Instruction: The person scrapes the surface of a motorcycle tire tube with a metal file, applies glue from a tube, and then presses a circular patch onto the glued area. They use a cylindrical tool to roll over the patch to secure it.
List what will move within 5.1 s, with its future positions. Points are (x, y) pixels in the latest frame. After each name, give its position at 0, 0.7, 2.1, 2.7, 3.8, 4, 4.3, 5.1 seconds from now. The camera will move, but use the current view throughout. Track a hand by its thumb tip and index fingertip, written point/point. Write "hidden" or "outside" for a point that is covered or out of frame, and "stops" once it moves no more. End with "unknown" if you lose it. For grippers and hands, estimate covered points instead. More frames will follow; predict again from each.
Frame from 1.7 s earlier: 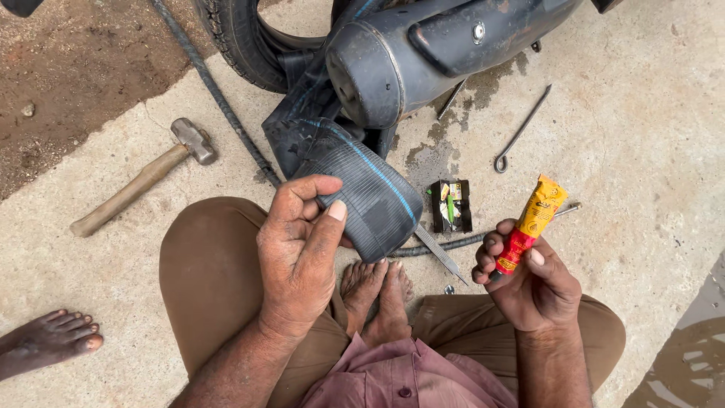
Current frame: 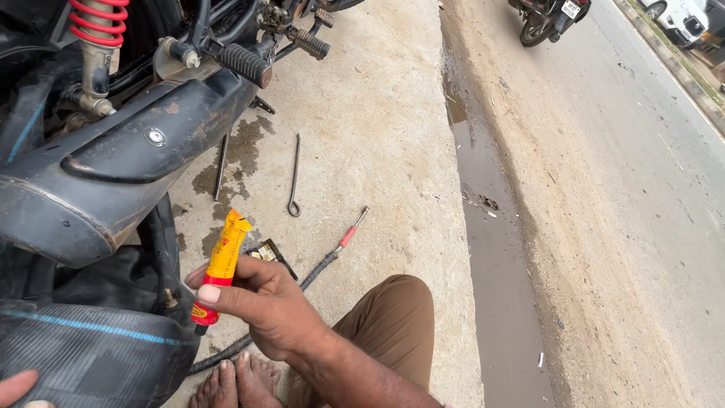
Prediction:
red and yellow glue tube: (221, 270) (65, 392) (58, 380) (81, 372) (112, 359) (113, 359) (107, 362) (105, 368)
left hand: (52, 378)/(38, 355) (98, 395)/(88, 361) (135, 382)/(122, 361) (130, 384)/(125, 365) (116, 381)/(124, 376) (107, 382)/(124, 378) (118, 382)/(127, 372) (136, 379)/(120, 355)
right hand: (212, 293)/(197, 278) (254, 293)/(211, 301) (249, 264)/(216, 260) (250, 271)/(232, 259) (244, 273)/(224, 267) (242, 274)/(221, 268) (247, 274)/(226, 267) (250, 271)/(235, 264)

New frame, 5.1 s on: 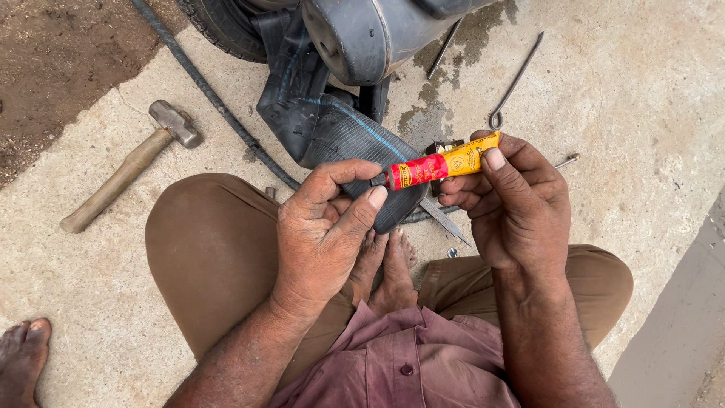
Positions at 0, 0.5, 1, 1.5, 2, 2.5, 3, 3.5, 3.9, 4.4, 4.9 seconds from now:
red and yellow glue tube: (442, 164) (436, 165) (436, 177) (568, 130) (493, 173) (457, 178) stops
black inner tube with blue stripe: (357, 145) (355, 145) (356, 152) (358, 162) (318, 147) (343, 149) (358, 148) (352, 147) (342, 145) (334, 144) (345, 144)
left hand: (376, 196)/(369, 171) (370, 184)/(363, 176) (368, 188)/(368, 188) (329, 171)/(319, 135) (260, 155)/(269, 142) (309, 151)/(319, 156) (336, 161)/(351, 164) (334, 166)/(348, 173) (317, 157)/(332, 166) (309, 153)/(322, 166) (328, 161)/(339, 172)
right hand: (499, 154)/(480, 140) (494, 152)/(475, 139) (485, 155)/(466, 143) (612, 120)/(571, 117) (490, 152)/(487, 154) (474, 152)/(479, 138) (407, 250)/(416, 178) (371, 245)/(386, 167) (491, 142)/(458, 120) (497, 58)/(426, 70) (387, 254)/(382, 179)

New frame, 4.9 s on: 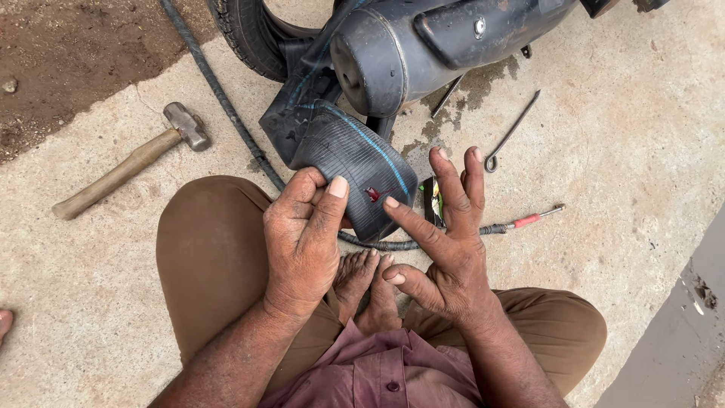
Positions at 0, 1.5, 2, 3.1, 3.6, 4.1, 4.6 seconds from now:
right hand: (384, 276)/(387, 205) (354, 264)/(363, 197) (350, 260)/(363, 190) (349, 257)/(364, 194) (342, 245)/(359, 183) (350, 253)/(362, 195) (347, 250)/(362, 194)

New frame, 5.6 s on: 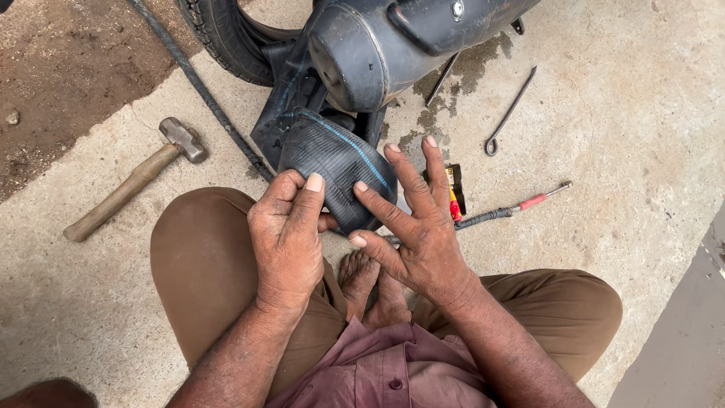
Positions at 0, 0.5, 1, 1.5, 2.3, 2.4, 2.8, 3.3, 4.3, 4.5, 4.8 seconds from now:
left hand: (313, 177)/(322, 196) (312, 177)/(322, 197) (314, 177)/(324, 196) (312, 177)/(322, 195) (303, 180)/(316, 184) (304, 181)/(316, 187) (302, 179)/(314, 196) (304, 181)/(315, 188) (299, 192)/(306, 212) (304, 193)/(312, 208) (305, 185)/(312, 206)
right hand: (343, 251)/(348, 198) (338, 237)/(348, 181) (345, 244)/(353, 186) (497, 213)/(428, 179) (544, 147)/(505, 141) (498, 161)/(492, 161) (471, 228)/(470, 229) (453, 233)/(458, 232) (465, 234)/(472, 236) (449, 277)/(458, 285) (439, 280)/(444, 285)

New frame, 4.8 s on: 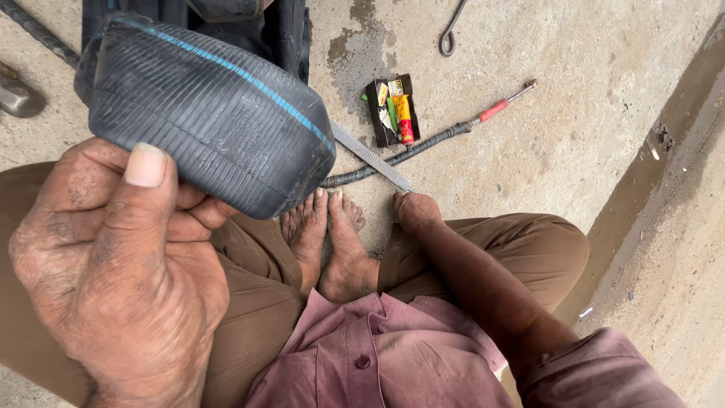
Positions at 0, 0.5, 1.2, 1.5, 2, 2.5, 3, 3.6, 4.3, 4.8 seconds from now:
black inner tube with blue stripe: (211, 119) (228, 123) (157, 33) outside outside outside outside hidden hidden hidden
small round tire patch: (406, 197) (398, 177) (372, 120) (342, 209) (429, 164) (370, 60) (301, 95) (318, 36) outside outside
left hand: (151, 166)/(181, 196) (178, 138)/(202, 151) outside unknown
right hand: (400, 201)/(405, 204) (395, 202)/(393, 193) (391, 138)/(378, 121) (348, 203)/(326, 195) (446, 154)/(416, 147) (397, 56)/(365, 26) (308, 82)/(283, 75) (211, 271)/(188, 280) outside outside

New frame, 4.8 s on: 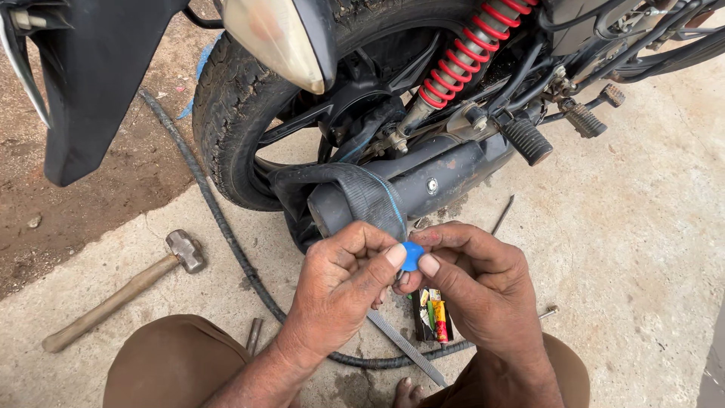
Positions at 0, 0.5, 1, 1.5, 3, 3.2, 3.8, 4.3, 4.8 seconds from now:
small round tire patch: (411, 256) (410, 259) (417, 260) (408, 258) (404, 274) (407, 276) (393, 261) (397, 267) hidden
blue patch backing film: (411, 256) (410, 259) (420, 253) (406, 250) (372, 347) stops
left hand: (396, 254)/(399, 259) (391, 250)/(401, 258) (400, 264)/(411, 258) (393, 262)/(404, 255) (391, 272)/(390, 267) (395, 275)/(394, 271) (377, 258)/(378, 254) (380, 259)/(385, 258) (346, 223)/(345, 234)
right hand: (430, 263)/(419, 238) (432, 270)/(421, 240) (434, 262)/(435, 238) (427, 265)/(426, 249) (416, 275)/(417, 267) (418, 275)/(409, 267) (439, 261)/(443, 258) (411, 272)/(415, 264) (461, 225)/(467, 217)

